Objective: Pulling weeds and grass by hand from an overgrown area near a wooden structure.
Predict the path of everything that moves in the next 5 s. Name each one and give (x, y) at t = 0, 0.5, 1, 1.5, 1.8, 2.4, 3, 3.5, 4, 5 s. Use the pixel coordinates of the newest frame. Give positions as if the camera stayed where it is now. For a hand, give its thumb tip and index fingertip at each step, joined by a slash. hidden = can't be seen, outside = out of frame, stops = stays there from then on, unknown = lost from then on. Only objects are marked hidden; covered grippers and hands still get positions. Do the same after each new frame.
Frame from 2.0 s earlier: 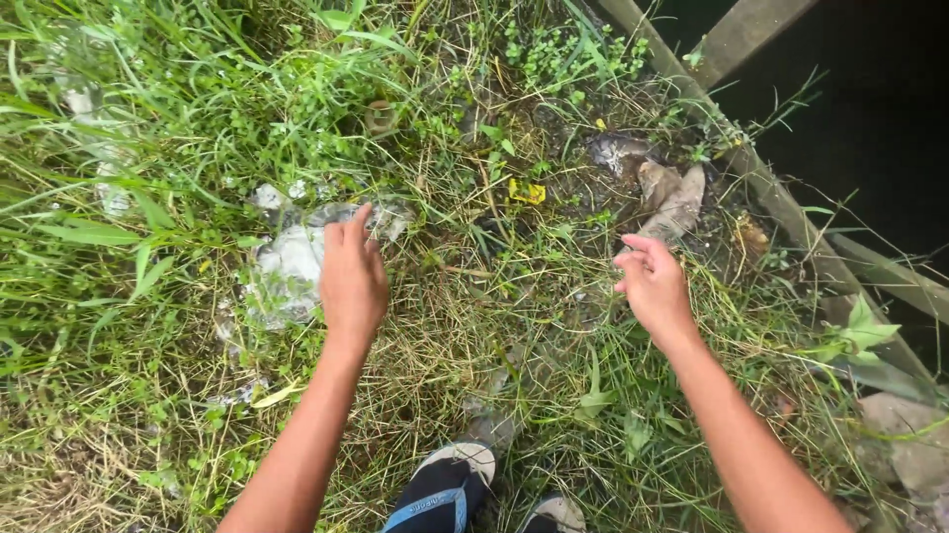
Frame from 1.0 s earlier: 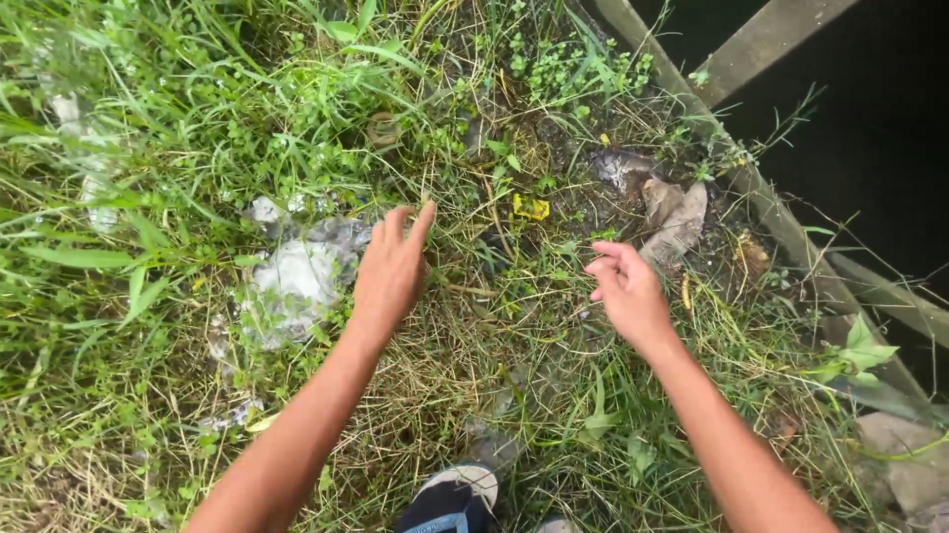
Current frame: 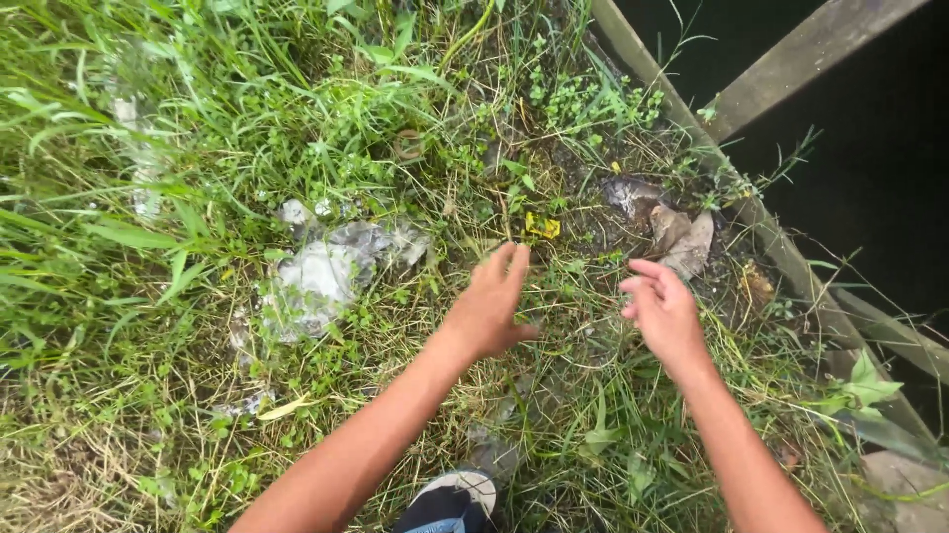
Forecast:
broad-leaved weed stalk: (181, 246) (181, 246) (181, 246) (181, 246) (181, 246) (181, 246) (181, 246) (181, 246) (171, 304) (553, 268)
left hand: (534, 339)/(528, 248) (486, 156)/(448, 133) (562, 234)/(549, 253) (373, 228)/(314, 197) (417, 180)/(413, 201) (579, 296)/(558, 318) (418, 351)/(422, 321) (231, 265)/(201, 246) (216, 318)/(240, 336) (248, 308)/(253, 302)
right hand: (635, 285)/(631, 267) (609, 265)/(604, 248) (650, 281)/(643, 269) (622, 301)/(616, 285) (578, 288)/(568, 267) (598, 285)/(587, 268) (565, 295)/(553, 278) (424, 295)/(413, 283) (215, 311)/(198, 288) (607, 250)/(614, 230)

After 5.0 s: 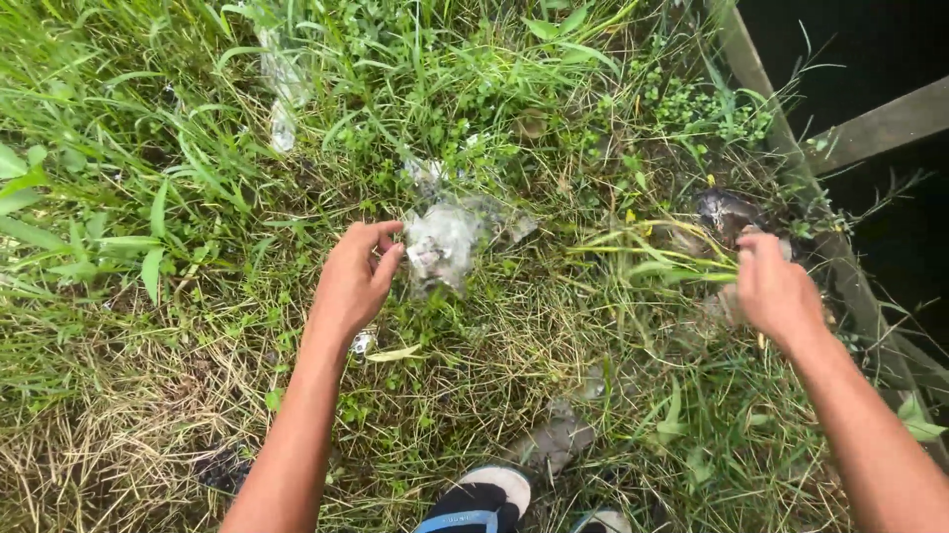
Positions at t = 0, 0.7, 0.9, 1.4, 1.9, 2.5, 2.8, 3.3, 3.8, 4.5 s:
broad-leaved weed stalk: (667, 264) (793, 328) stops
thin green weed sprig: hidden (343, 178) (352, 178) (394, 165) hidden hidden hidden hidden hidden hidden
left hand: (404, 251)/(404, 246) (353, 204)/(349, 194) (351, 201)/(369, 181) (419, 211)/(438, 184) (453, 298)/(436, 292) (439, 309)/(442, 308) (457, 267)/(460, 260) (516, 297)/(523, 298) (414, 307)/(407, 281) (410, 291)/(418, 293)
right hand: (743, 256)/(744, 238) (489, 266)/(472, 233) (398, 267)/(394, 219) (465, 216)/(451, 213) (637, 269)/(631, 240) (500, 289)/(493, 286) (660, 252)/(657, 240) (599, 279)/(597, 252) (514, 258)/(509, 256) (568, 286)/(584, 254)

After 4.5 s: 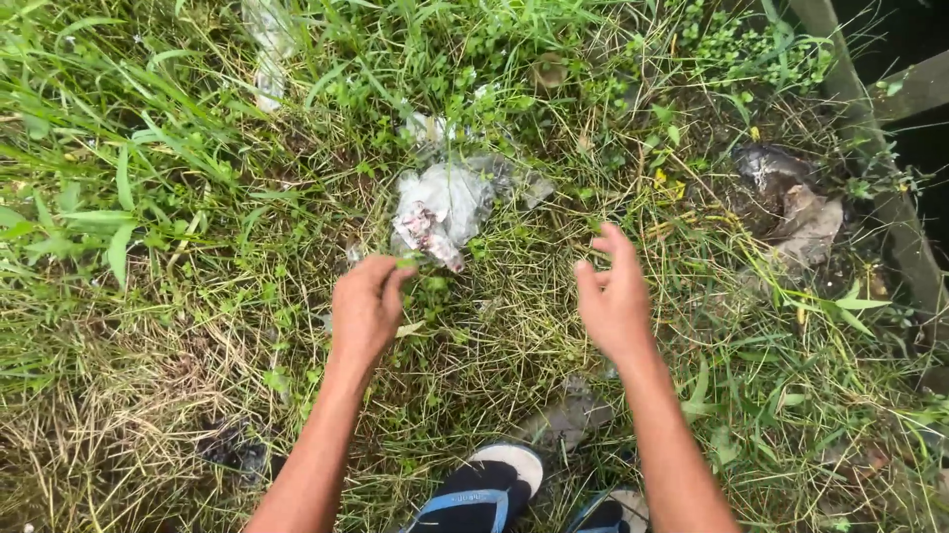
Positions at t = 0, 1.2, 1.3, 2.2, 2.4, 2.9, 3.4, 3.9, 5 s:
left hand: (407, 270)/(416, 271) (355, 334)/(348, 335) (343, 360)/(334, 357) (562, 317)/(557, 270) (498, 255)/(489, 222) (462, 136)/(462, 153) (474, 238)/(480, 275) (516, 300)/(509, 216) (467, 205)/(462, 224)
right hand: (582, 265)/(602, 228) (427, 302)/(425, 303) (416, 313)/(412, 306) (647, 231)/(656, 208) (677, 261)/(701, 234) (604, 269)/(608, 242) (609, 263)/(610, 240) (641, 268)/(643, 245) (615, 264)/(608, 243)

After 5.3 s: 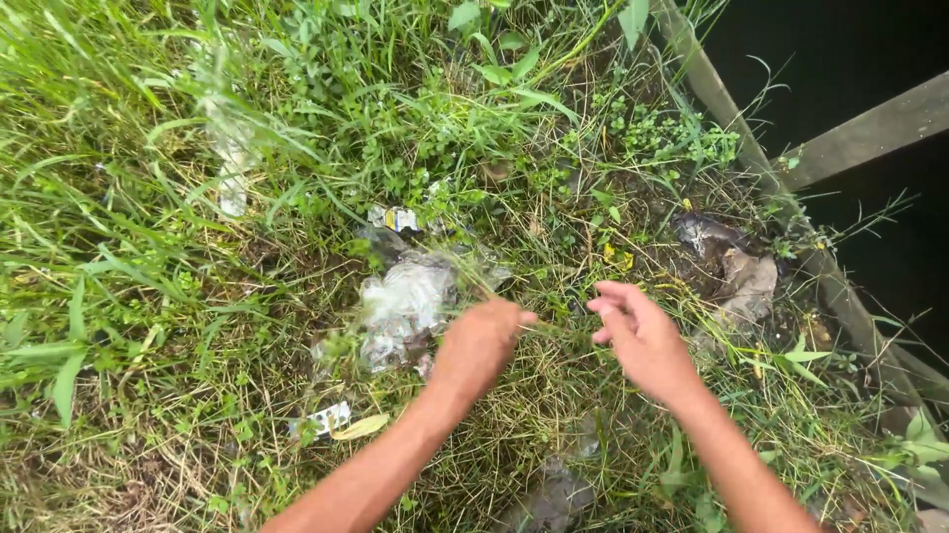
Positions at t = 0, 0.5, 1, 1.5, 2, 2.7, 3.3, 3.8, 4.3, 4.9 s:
handful of long grass strands: (472, 274) (789, 278) (797, 291) hidden hidden hidden hidden hidden hidden hidden
handful of green grass: hidden hidden hidden hidden hidden hidden hidden hidden (302, 214) (539, 330)
left hand: (522, 320)/(512, 336) (811, 273)/(781, 292) (677, 315)/(630, 271) (441, 272)/(456, 232) (499, 321)/(502, 327) (495, 236)/(509, 219) (558, 291)/(561, 296) (464, 256)/(463, 254) (351, 215)/(346, 247) (574, 348)/(562, 382)
right hand: (609, 310)/(597, 286) (806, 258)/(752, 264) (798, 323)/(770, 324) (656, 366)/(659, 322) (662, 364)/(651, 333) (712, 367)/(704, 333) (675, 367)/(663, 334) (636, 338)/(626, 300) (501, 326)/(489, 296) (536, 303)/(524, 298)

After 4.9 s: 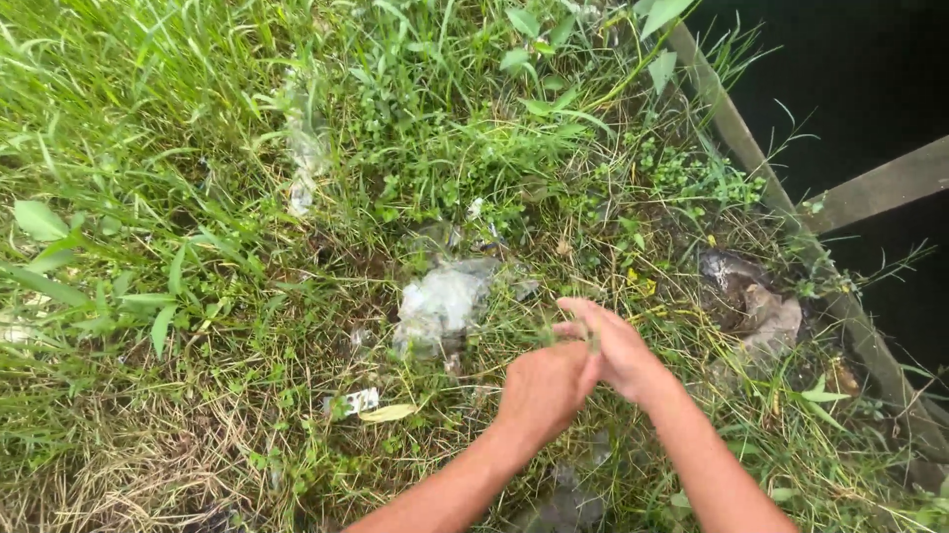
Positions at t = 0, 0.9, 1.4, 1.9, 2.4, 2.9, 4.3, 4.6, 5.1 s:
left hand: (595, 353)/(582, 385) (379, 250)/(331, 231) (435, 255)/(422, 287) (659, 407)/(673, 375) (774, 481)/(769, 476) (601, 413)/(617, 408) (484, 260)/(489, 289) (534, 271)/(524, 250) (604, 195)/(597, 183)
right hand: (563, 304)/(552, 304) (630, 305)/(633, 274) (628, 307)/(635, 282) (729, 363)/(732, 345) (718, 368)/(723, 351) (705, 367)/(711, 356) (590, 323)/(589, 301) (615, 324)/(615, 302) (661, 332)/(660, 309)

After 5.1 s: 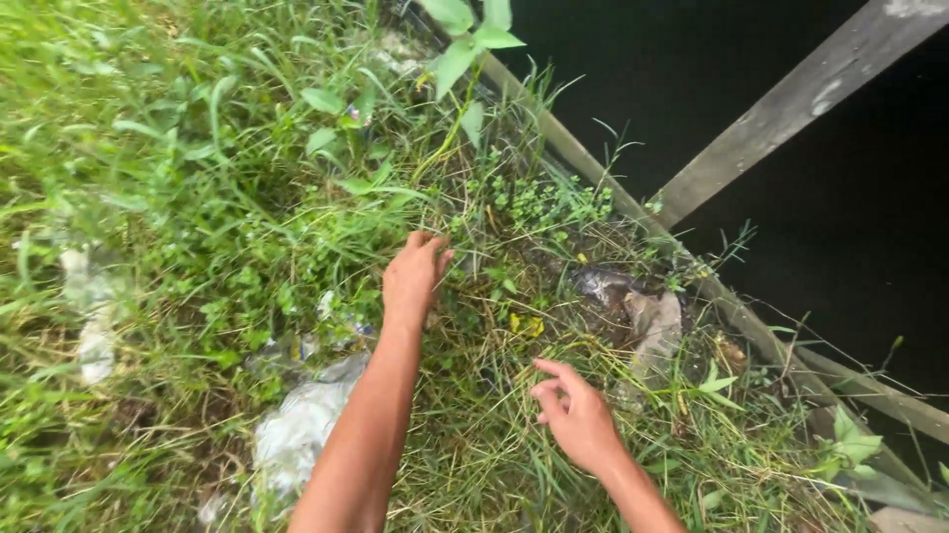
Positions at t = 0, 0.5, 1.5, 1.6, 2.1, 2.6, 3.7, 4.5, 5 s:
grass clump with roots: hidden hidden hidden hidden hidden hidden hidden (29, 480) (137, 507)
left hand: (453, 253)/(445, 241) (439, 420)/(440, 429) (370, 351)/(374, 388) (378, 318)/(352, 302) (375, 341)/(409, 316) (438, 493)/(434, 519) (274, 401)/(280, 420) (103, 475)/outside (262, 451)/(284, 488)
right hand: (540, 392)/(536, 362) (536, 388)/(530, 360) (517, 418)/(512, 386) (515, 413)/(510, 384) (517, 425)/(510, 392) (458, 411)/(454, 385) (415, 447)/(411, 420) (305, 484)/(297, 455) (365, 463)/(352, 444)

